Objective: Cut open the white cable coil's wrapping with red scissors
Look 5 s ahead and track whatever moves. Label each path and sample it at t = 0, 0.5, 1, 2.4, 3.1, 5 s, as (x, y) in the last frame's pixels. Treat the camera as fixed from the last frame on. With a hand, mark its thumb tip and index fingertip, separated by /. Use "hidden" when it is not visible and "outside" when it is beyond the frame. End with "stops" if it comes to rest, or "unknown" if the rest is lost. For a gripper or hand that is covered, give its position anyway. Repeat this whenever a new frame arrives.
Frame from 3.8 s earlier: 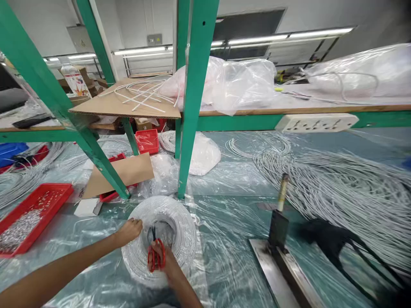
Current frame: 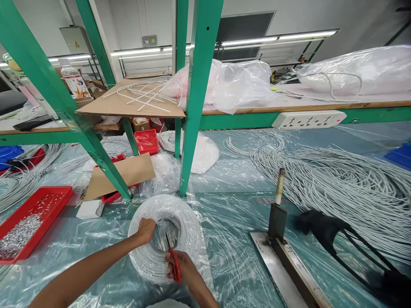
red-handled scissors: (173, 261) (183, 260) (166, 250) (155, 241) (165, 253) (160, 252)
right hand: (165, 251)/(167, 262) (174, 252)/(178, 264) (169, 233)/(159, 252) (154, 240)/(153, 239) (161, 256)/(166, 259) (159, 237)/(155, 254)

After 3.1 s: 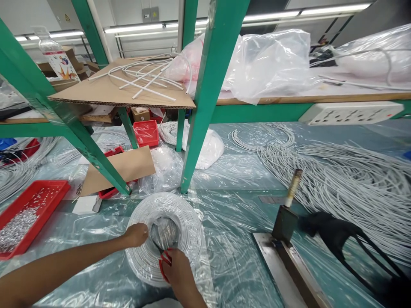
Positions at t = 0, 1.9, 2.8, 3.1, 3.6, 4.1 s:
red-handled scissors: (164, 259) (158, 259) (152, 247) stops
left hand: (145, 234)/(146, 237) (154, 233)/(150, 234) (146, 232)/(144, 236) (145, 232)/(143, 237) (145, 232)/(145, 238) (150, 233)/(146, 235)
right hand: (159, 262)/(164, 267) (157, 242)/(152, 261) (158, 232)/(151, 248) (157, 228)/(150, 244) (154, 229)/(148, 244) (155, 229)/(149, 248)

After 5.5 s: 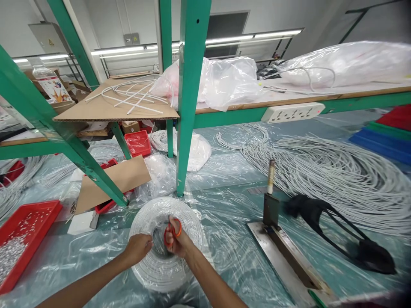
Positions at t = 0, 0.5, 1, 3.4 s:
red-handled scissors: (172, 232) (200, 258) (175, 263) (209, 259)
left hand: (152, 243)/(151, 247) (150, 242)/(155, 247) (156, 246)/(153, 245) (176, 253)/(179, 249)
right hand: (171, 213)/(169, 228) (193, 244)/(193, 260) (172, 239)/(170, 271) (202, 247)/(203, 264)

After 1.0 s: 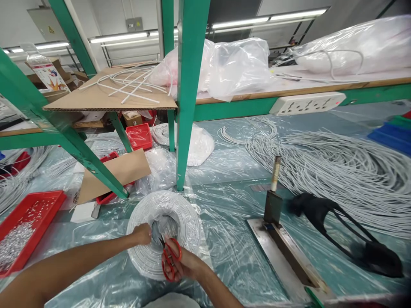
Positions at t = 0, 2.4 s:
red-handled scissors: (169, 256) (203, 254)
left hand: (153, 238)/(150, 237) (171, 246)/(174, 242)
right hand: (168, 233)/(164, 263) (197, 242)/(197, 258)

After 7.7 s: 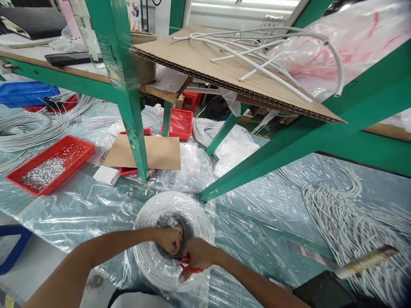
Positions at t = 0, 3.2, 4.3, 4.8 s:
red-handled scissors: (188, 264) (175, 257) (179, 253) (177, 252)
left hand: (173, 251)/(171, 254) (173, 237)/(172, 238) (175, 234)/(175, 238) (178, 234)/(176, 235)
right hand: (183, 281)/(197, 260) (164, 263)/(182, 264) (165, 237)/(177, 263) (164, 243)/(174, 258)

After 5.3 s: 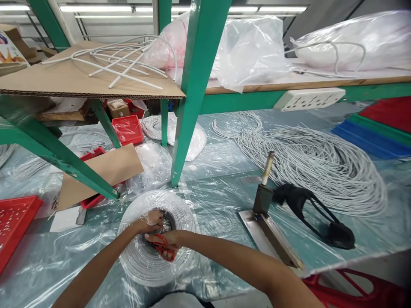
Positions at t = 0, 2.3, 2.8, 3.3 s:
right hand: (144, 234)/(160, 251) (144, 248)/(160, 253) (146, 243)/(163, 255) unknown

